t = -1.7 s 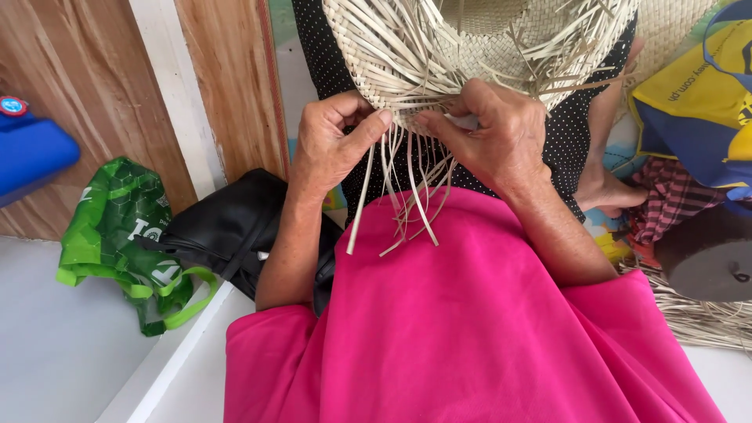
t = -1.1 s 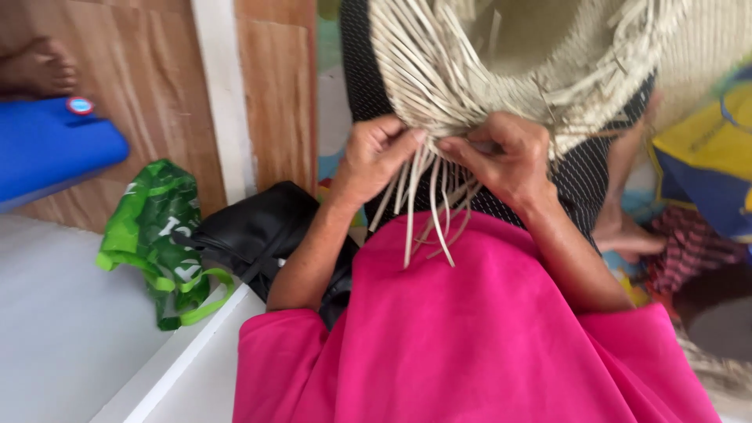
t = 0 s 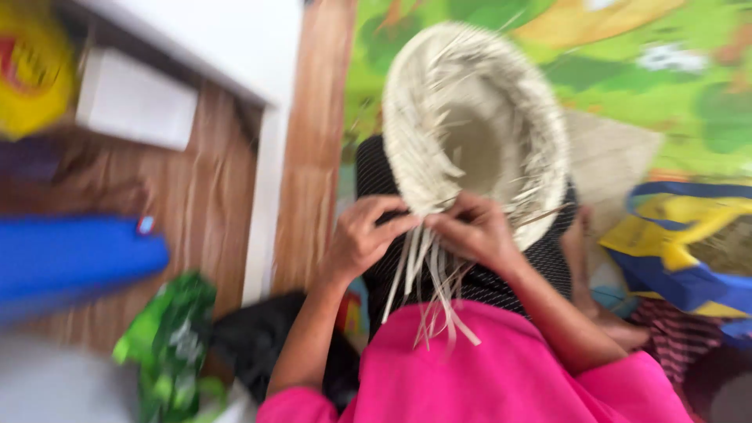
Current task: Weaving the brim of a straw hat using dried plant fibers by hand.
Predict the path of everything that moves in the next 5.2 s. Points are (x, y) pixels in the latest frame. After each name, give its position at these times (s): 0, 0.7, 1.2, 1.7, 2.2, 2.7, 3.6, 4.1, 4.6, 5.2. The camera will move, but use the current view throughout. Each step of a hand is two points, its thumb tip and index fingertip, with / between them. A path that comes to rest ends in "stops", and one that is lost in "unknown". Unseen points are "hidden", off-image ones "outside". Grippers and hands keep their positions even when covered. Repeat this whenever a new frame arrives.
woven straw hat: (476, 135) (508, 125) (484, 207) (460, 208) (464, 144) (459, 147) (457, 151) (460, 157) (449, 136) (440, 189)
small wire-loop threading tool: hidden hidden hidden (411, 214) hidden hidden hidden hidden hidden (434, 237)
left hand: (406, 221)/(416, 216) (414, 237)/(416, 229) (397, 244)/(396, 235) (404, 218)/(398, 211) (406, 223)/(400, 212) (388, 239)/(370, 229) (385, 255)/(384, 251) (388, 254)/(386, 251) (376, 239)/(372, 236) (390, 232)/(389, 229)
right hand: (432, 223)/(444, 226) (442, 209)/(458, 216) (448, 213)/(457, 215) (431, 224)/(442, 221) (415, 228)/(427, 225) (410, 244)/(420, 242) (407, 246)/(441, 247) (432, 247)/(468, 245) (477, 226)/(509, 223) (439, 238)/(460, 235)

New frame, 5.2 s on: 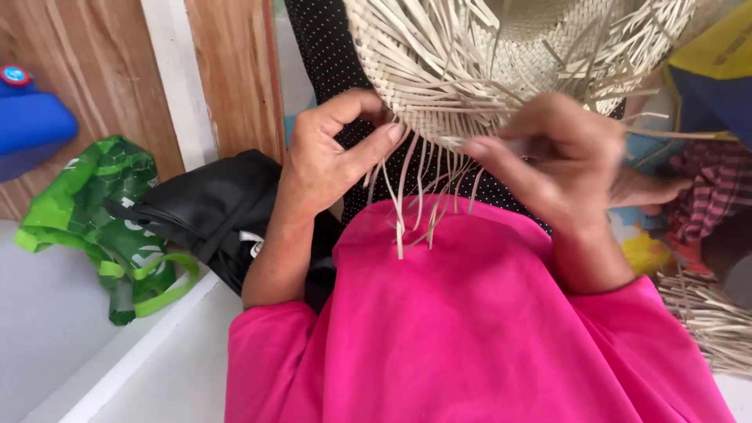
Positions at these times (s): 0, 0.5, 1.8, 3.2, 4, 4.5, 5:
woven straw hat: (505, 47) (512, 56) (514, 65) (539, 56) (548, 35) (565, 22) (547, 31)
small wire-loop threading tool: (470, 142) (493, 142) (466, 139) (432, 127) (426, 128) (496, 135) (570, 133)
left hand: (395, 132)/(392, 124) (405, 118)/(398, 122) (397, 127)/(406, 142) (422, 156)/(413, 141) (437, 144)/(437, 110) (440, 144)/(416, 122) (417, 124)/(417, 109)
right hand: (479, 145)/(517, 144) (444, 120)/(486, 138) (423, 143)/(466, 150) (457, 137)/(488, 133) (457, 140)/(485, 142) (455, 140)/(503, 148) (541, 139)/(592, 143)

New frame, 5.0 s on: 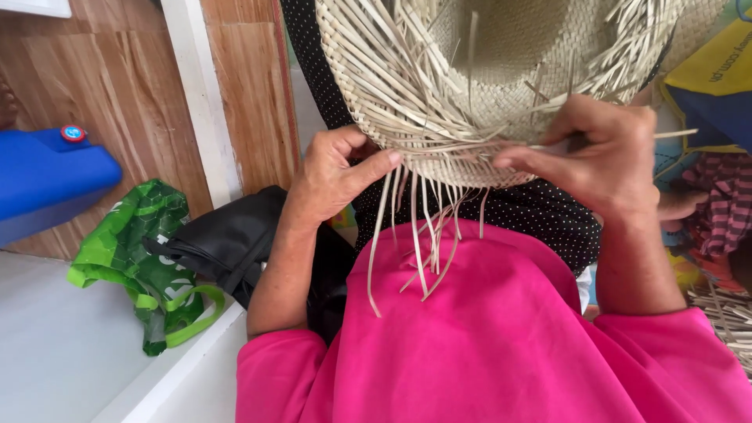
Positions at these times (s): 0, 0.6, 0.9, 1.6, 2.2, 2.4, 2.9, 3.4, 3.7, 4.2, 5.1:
woven straw hat: (493, 65) (484, 66) (485, 71) (492, 67) (507, 55) (506, 61) (496, 66) (503, 71) (506, 52) outside (472, 22)
small wire-loop threading tool: (535, 148) (478, 158) hidden hidden (405, 161) (411, 158) (409, 158) (413, 159) (409, 152) hidden hidden
left hand: (393, 156)/(393, 143) (388, 151)/(388, 158) (394, 148)/(404, 143) (388, 146)/(400, 173) (401, 181)/(406, 191) (397, 177)/(406, 172) (384, 296)/(383, 292) (391, 171)/(392, 156) (392, 165)/(393, 150) (393, 219)/(370, 200) (377, 193)/(373, 189)
right hand: (508, 156)/(557, 155) (441, 149)/(478, 159) (431, 153)/(461, 166) (421, 155)/(454, 161) (431, 167)/(455, 168) (439, 164)/(461, 166) (434, 160)/(459, 160) (437, 162)/(464, 161) (435, 157)/(458, 152) (421, 181)/(427, 174) (416, 187)/(474, 173)

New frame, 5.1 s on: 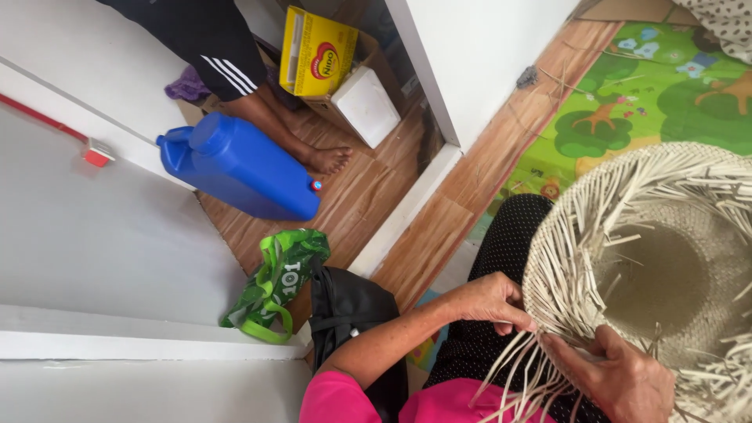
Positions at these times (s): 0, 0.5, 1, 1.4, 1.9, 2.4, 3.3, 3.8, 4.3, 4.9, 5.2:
woven straw hat: (652, 280) (637, 296) (628, 303) (624, 305) (625, 302) (632, 308) (642, 306) (644, 304) (640, 302) (638, 308) (629, 313)
small wire-loop threading tool: hidden hidden hidden hidden hidden hidden (561, 320) (561, 320) (580, 332) (603, 348) (663, 384)
left hand: (528, 328)/(523, 326) (536, 301)/(538, 303) (551, 329)/(555, 323) (553, 319)/(551, 319) (557, 307)/(545, 327) (550, 312)/(553, 328) (526, 337)/(531, 337) (556, 318)/(554, 309) (564, 328)/(568, 307) (558, 316)/(556, 320) (543, 304)/(538, 313)
right hand: (553, 348)/(604, 372) (692, 398)/(728, 417) (586, 345)/(609, 359) (583, 343)/(608, 362) (572, 335)/(598, 354) (562, 337)/(594, 352) (579, 333)/(607, 349) (578, 331)/(604, 347) (577, 336)/(595, 345) (572, 333)/(619, 359) (652, 379)/(702, 402)

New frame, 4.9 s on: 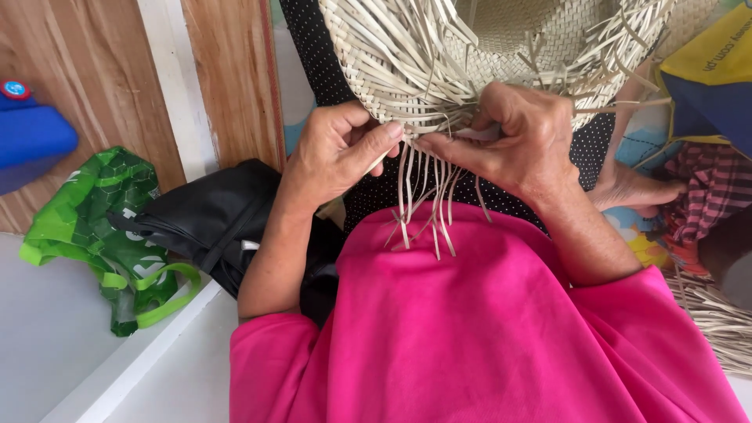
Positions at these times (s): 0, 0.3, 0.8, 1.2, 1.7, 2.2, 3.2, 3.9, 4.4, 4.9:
woven straw hat: (493, 47) (483, 64) (479, 61) (478, 55) (481, 55) (487, 53) (494, 54) stops
small wire-loop threading tool: (468, 134) (541, 127) hidden hidden hidden hidden (404, 129) (406, 130) (459, 132) (458, 131)
left hand: (398, 135)/(400, 137) (374, 125)/(376, 138) (373, 119)/(359, 153) (384, 131)/(383, 135) (379, 123)/(384, 144) (389, 130)/(399, 149) (392, 147)/(385, 138) (407, 148)/(393, 123) (418, 149)/(399, 146) (394, 132)/(392, 133)
right hand: (426, 136)/(490, 140) (528, 129)/(584, 124) (443, 133)/(478, 138) (437, 123)/(471, 136) (425, 127)/(466, 142) (417, 138)/(465, 143) (428, 131)/(470, 138) (433, 134)/(466, 139) (428, 135)/(468, 140) (420, 129)/(480, 134)

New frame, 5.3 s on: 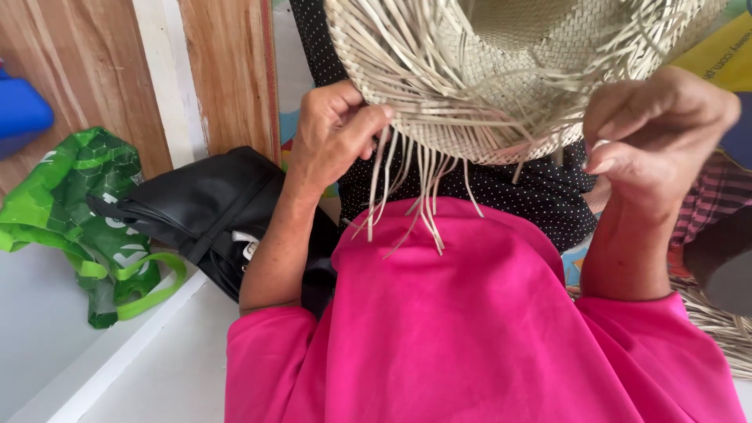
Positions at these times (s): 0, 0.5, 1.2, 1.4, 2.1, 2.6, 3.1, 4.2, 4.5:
woven straw hat: (505, 56) (505, 49) (512, 48) (513, 47) (518, 40) (521, 28) outside outside outside
small wire-loop threading tool: hidden hidden (482, 131) (469, 129) (418, 121) (416, 116) hidden (452, 95) (449, 103)
left hand: (390, 113)/(386, 123) (390, 111)/(386, 140) (400, 115)/(400, 141) (399, 118)/(403, 141) (417, 138)/(417, 133) (405, 119)/(425, 121) (422, 247)/(445, 250) (407, 94)/(394, 82) (408, 103)/(395, 94)
right hand: (563, 145)/(603, 137) (455, 122)/(492, 131) (443, 118)/(491, 138) (435, 122)/(487, 140) (446, 124)/(481, 127) (445, 115)/(482, 123) (487, 125)/(516, 136) (409, 108)/(454, 88) (426, 112)/(447, 113)

